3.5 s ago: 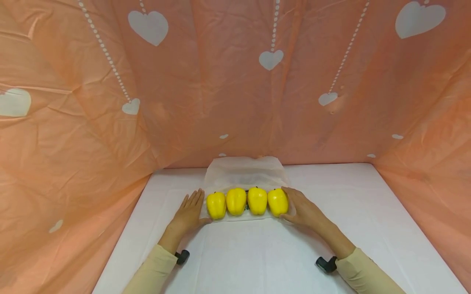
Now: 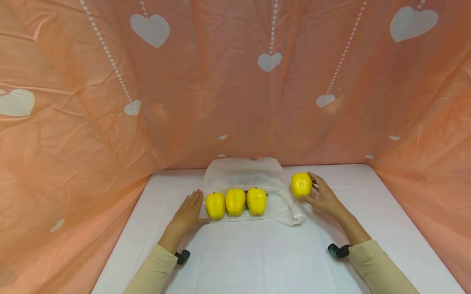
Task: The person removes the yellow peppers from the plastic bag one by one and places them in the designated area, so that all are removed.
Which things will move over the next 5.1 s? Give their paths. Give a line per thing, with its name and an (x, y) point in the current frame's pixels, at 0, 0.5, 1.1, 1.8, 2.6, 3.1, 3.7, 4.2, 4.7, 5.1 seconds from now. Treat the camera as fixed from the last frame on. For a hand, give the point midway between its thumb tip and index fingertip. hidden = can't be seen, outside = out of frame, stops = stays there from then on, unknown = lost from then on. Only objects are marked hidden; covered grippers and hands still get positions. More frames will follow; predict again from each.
right hand: (303, 186) (302, 185) (301, 183) (302, 183) (303, 184) (293, 186) (281, 193) (272, 196) (265, 199) (261, 201)

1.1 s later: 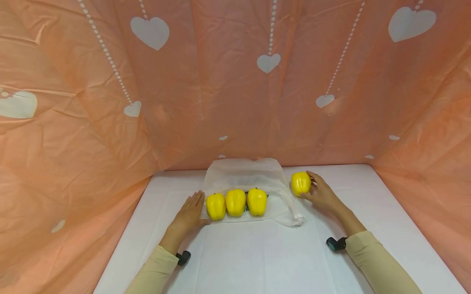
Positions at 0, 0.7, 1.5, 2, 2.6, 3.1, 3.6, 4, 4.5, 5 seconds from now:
right hand: (301, 184) (302, 183) (303, 185) (293, 187) (281, 193) (273, 196) (265, 199) (261, 201) (258, 201) (257, 202)

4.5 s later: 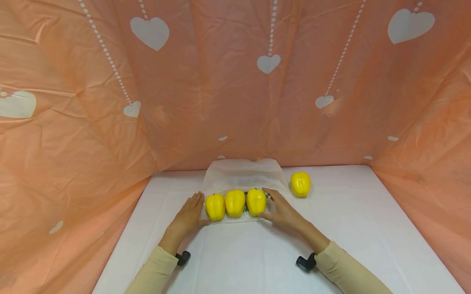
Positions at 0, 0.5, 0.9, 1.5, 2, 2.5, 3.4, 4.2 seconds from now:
yellow bell pepper: (256, 203) (256, 202) (256, 203) (257, 202) (258, 202) (261, 200) (267, 199) (280, 196)
right hand: (258, 202) (256, 202) (256, 202) (257, 202) (259, 202) (261, 201) (267, 200) (282, 198)

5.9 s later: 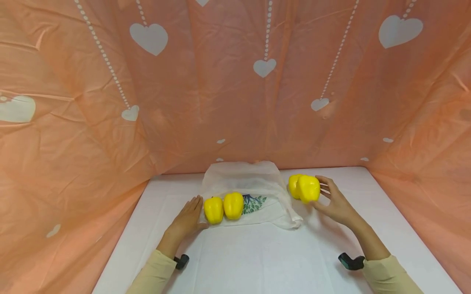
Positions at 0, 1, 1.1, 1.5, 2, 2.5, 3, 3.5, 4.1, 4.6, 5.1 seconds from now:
yellow bell pepper: (309, 189) (318, 183) (319, 183) (321, 182) (320, 184) stops
right hand: (310, 190) (321, 185) (322, 185) (323, 184) (321, 184) (319, 185) (318, 186) (318, 186) (319, 187) (319, 185) (312, 184)

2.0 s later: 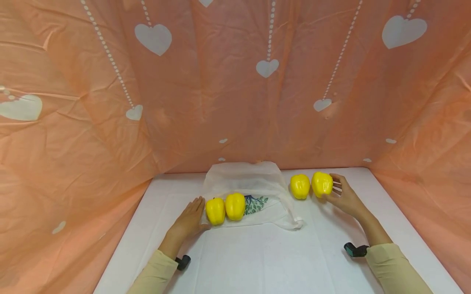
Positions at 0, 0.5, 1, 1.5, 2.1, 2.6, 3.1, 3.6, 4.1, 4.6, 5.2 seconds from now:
right hand: (324, 185) (322, 186) (320, 187) (320, 188) (321, 188) (322, 186) (315, 185) (301, 189) (288, 194) (277, 200) (267, 203)

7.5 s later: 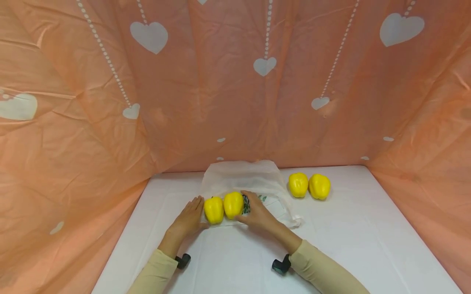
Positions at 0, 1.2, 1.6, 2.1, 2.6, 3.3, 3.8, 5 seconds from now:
yellow bell pepper: (233, 205) (236, 206) (239, 205) (246, 203) (253, 203) (264, 201) (272, 201) (293, 201)
right hand: (235, 205) (236, 206) (240, 205) (246, 204) (254, 203) (264, 202) (272, 202) (295, 202)

